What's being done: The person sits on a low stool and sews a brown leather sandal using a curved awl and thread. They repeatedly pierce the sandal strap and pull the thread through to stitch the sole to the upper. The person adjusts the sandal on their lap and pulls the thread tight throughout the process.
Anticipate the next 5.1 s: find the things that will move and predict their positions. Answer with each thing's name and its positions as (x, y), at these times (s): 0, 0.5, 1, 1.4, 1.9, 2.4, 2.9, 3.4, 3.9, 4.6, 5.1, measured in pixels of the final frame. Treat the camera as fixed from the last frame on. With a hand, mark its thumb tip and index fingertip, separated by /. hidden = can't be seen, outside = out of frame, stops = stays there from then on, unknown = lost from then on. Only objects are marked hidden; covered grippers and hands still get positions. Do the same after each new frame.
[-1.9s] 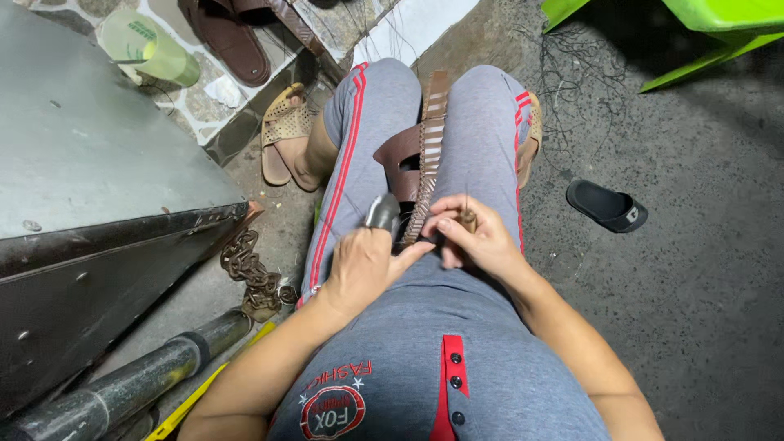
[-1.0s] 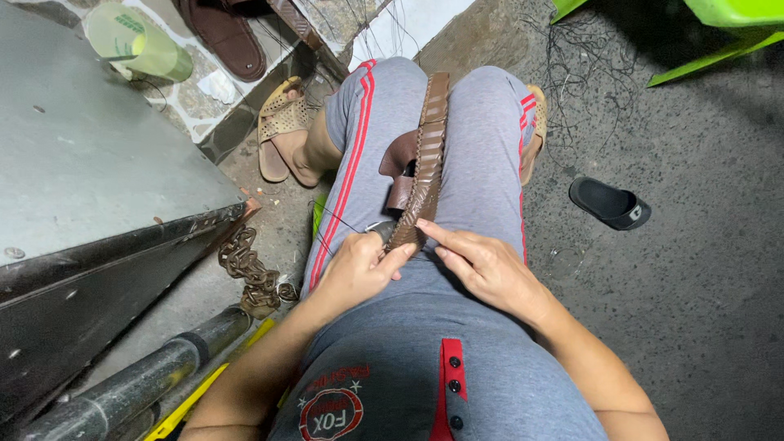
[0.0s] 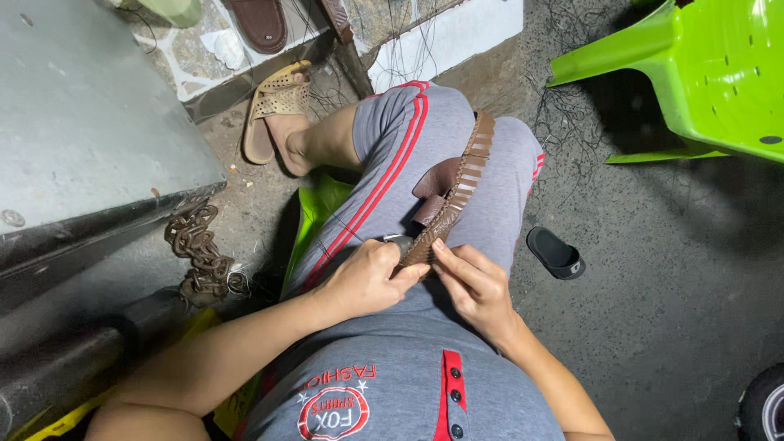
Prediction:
brown leather sandal: (454, 191) (453, 194) (454, 210) (459, 214) (449, 209) (450, 205) (456, 200) (458, 198) (455, 200) stops
wooden-handled awl: (436, 255) (434, 258) (444, 276) (442, 284) (440, 275) (442, 273) (458, 271) (483, 283) (493, 296) (471, 279) (476, 286)
black sewing thread: (353, 233) (357, 238) (377, 244) (402, 268) (416, 260) (416, 264) (437, 262) (460, 273) (462, 276) (445, 271) (449, 274)
left hand: (423, 263)/(394, 276) (425, 271)/(391, 278) (301, 219)/(301, 192) (366, 276)/(368, 280) (416, 265)/(418, 262) (408, 266)/(394, 266) (435, 265)/(419, 266) (455, 299)/(463, 244) (440, 290)/(457, 238) (443, 282)/(456, 236) (435, 281)/(452, 236)
right hand: (436, 263)/(431, 246) (430, 263)/(430, 248) (443, 284)/(441, 271) (440, 287)/(437, 275) (440, 279)/(435, 267) (448, 283)/(438, 268) (485, 288)/(457, 270) (496, 298)/(475, 273) (483, 298)/(479, 287) (457, 277)/(455, 260) (762, 424)/(755, 409)

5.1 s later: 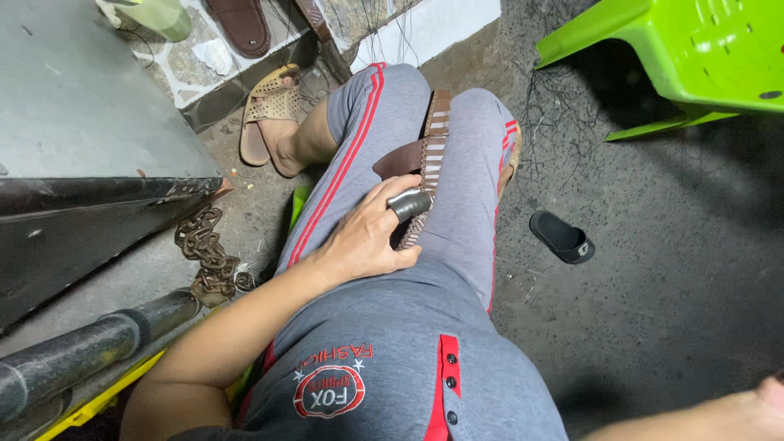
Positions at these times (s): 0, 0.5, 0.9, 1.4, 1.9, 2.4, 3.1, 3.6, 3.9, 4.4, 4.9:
brown leather sandal: (424, 165) (431, 166) (434, 169) (440, 171) (440, 187) (464, 73) outside outside (567, 61) (487, 142) (449, 174)
wooden-handled awl: (458, 251) (463, 256) (470, 254) (482, 274) (566, 237) (619, 97) (660, 70) outside (734, 54) (568, 100) (493, 130)
black sewing thread: (431, 242) (436, 242) (441, 240) (447, 249) hidden hidden hidden (478, 58) (362, 216) hidden hidden
left hand: (414, 245)/(425, 198) (430, 252)/(431, 197) (425, 246)/(434, 197) (428, 255)/(435, 206) (454, 183)/(443, 156) (472, 157)/(448, 158) (508, 32)/outside (297, 154)/(281, 144) (267, 255)/(255, 227) (482, 221)/(458, 180) (462, 231)/(428, 227)
right hand: (775, 376)/(766, 362) (445, 250)/(437, 243) (455, 243)/(444, 237) (465, 264)/(454, 258) (544, 225)/(552, 201) (583, 88)/(585, 74) (639, 18)/(645, 28) outside (682, 49)/(746, 1) (530, 112)/(538, 86) (472, 142)/(476, 128)

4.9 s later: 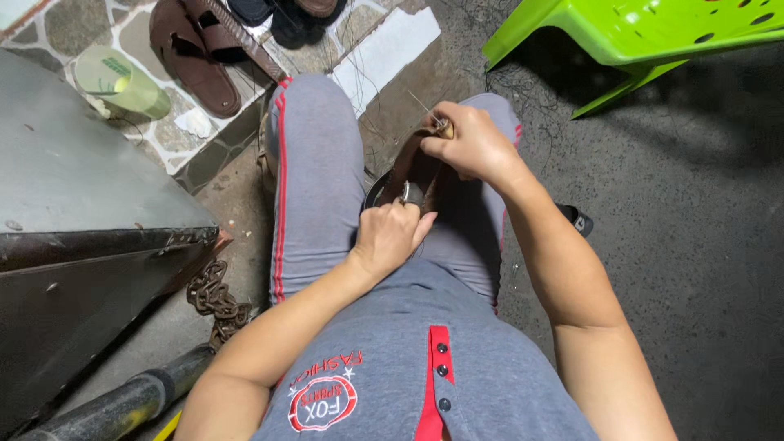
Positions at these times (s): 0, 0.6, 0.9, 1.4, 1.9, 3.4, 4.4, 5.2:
brown leather sandal: (414, 174) (419, 185) (419, 184) (417, 177) (417, 190) (405, 182) (409, 191) (405, 180)
wooden-handled awl: (443, 126) (443, 119) (447, 121) (444, 116) (447, 111) (436, 185) (436, 188) (421, 179)
black sewing thread: hidden hidden (328, 259) (327, 251) (380, 240) (349, 230) (349, 230) (397, 192)
left hand: (437, 222)/(407, 226) (417, 195)/(406, 181) (414, 202)/(407, 204) (422, 216)/(409, 219) (362, 246)/(353, 265) (431, 159)/(415, 125) (440, 167)/(417, 132) (382, 217)/(368, 225)
right hand: (428, 141)/(429, 129) (427, 141)/(426, 132) (431, 141)/(428, 132) (432, 136)/(425, 130) (431, 134)/(426, 127) (442, 197)/(423, 177) (450, 201)/(429, 182) (434, 196)/(419, 180)

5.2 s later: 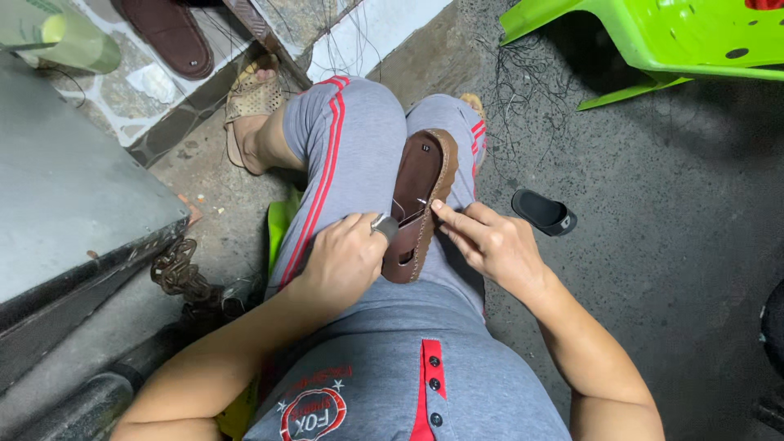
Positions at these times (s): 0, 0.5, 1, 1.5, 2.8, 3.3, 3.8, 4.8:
wooden-handled awl: (436, 208) (438, 210) (438, 210) (448, 215) (442, 231) (561, 205) (477, 213) (480, 222)
black sewing thread: (407, 217) (417, 200) (419, 203) (425, 211) (418, 216) (468, 201) (444, 204) (444, 220)
left hand: (387, 244)/(371, 252) (416, 220)/(399, 224) (416, 206)/(416, 201) (418, 209)/(425, 186) (413, 217)/(412, 226) (407, 205)/(408, 204) (411, 214)/(402, 212) (438, 220)/(440, 222)
right hand: (448, 229)/(434, 210) (449, 228)/(433, 210) (454, 224)/(435, 209) (479, 236)/(448, 210) (446, 249)/(440, 228) (585, 186)/(576, 180) (457, 219)/(476, 179) (445, 228)/(444, 218)

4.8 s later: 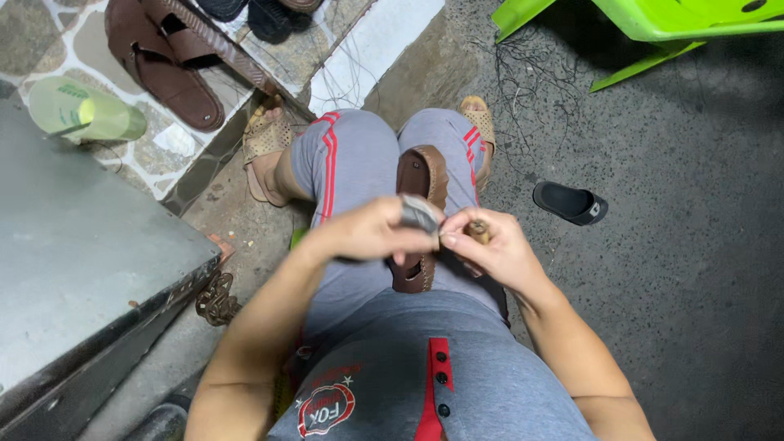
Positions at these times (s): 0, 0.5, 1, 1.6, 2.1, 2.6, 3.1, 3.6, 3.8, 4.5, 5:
wooden-handled awl: (477, 229) (441, 224) (447, 223) (440, 221) (436, 218) (458, 225) (492, 243) (450, 243) (439, 246) (491, 220) (472, 217)
black sewing thread: (440, 233) (355, 201) (331, 193) (329, 195) (333, 213) (427, 223) (424, 222) (417, 225) (413, 221) (445, 215) (425, 196)
left hand: (431, 234)/(434, 236) (246, 137)/(223, 138) (431, 230)/(437, 178) (428, 226)/(414, 203) (422, 232)/(426, 230) (418, 221)/(425, 202) (414, 228)/(403, 226) (417, 227)/(412, 234) (411, 223)/(409, 241) (407, 222)/(401, 222) (394, 116)/(399, 135)
right hand: (443, 240)/(442, 230) (458, 248)/(440, 215) (476, 243)/(443, 219) (451, 232)/(437, 219) (451, 231)/(438, 220) (494, 248)/(460, 222) (461, 251)/(462, 234) (448, 261)/(446, 238) (444, 258)/(436, 244) (469, 223)/(481, 184) (444, 224)/(442, 223)

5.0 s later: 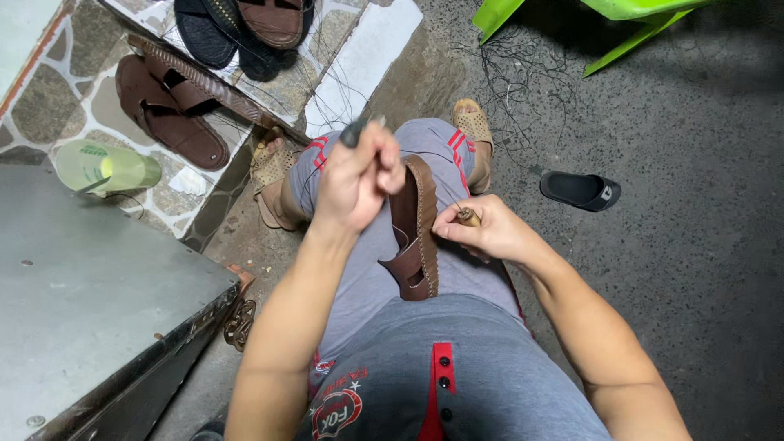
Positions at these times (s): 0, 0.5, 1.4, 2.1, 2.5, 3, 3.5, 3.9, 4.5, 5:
wooden-handled awl: (467, 217) (467, 217) (444, 222) (442, 216) (443, 223) (440, 223) (489, 233) (475, 249) (456, 248) (609, 192)
black sewing thread: (416, 202) (428, 225) (406, 219) (414, 234) (419, 242) (421, 221) (445, 225) (440, 241) (419, 221) (475, 220)
left hand: (372, 132)/(380, 149) (413, 196)/(424, 202) (422, 236)/(423, 179) (432, 230)/(421, 181) (418, 248)/(409, 246) (416, 228)/(414, 222) (413, 214)/(413, 207) (428, 238)/(420, 239) (412, 229)/(415, 240) (411, 231)/(407, 224)
right hand: (441, 227)/(438, 226) (439, 232)/(436, 231) (466, 236)/(439, 216) (449, 228)/(439, 215) (464, 236)/(446, 224) (462, 238)/(441, 225) (512, 253)/(484, 228) (444, 255)/(447, 252) (467, 245)/(451, 235) (626, 149)/(627, 129)

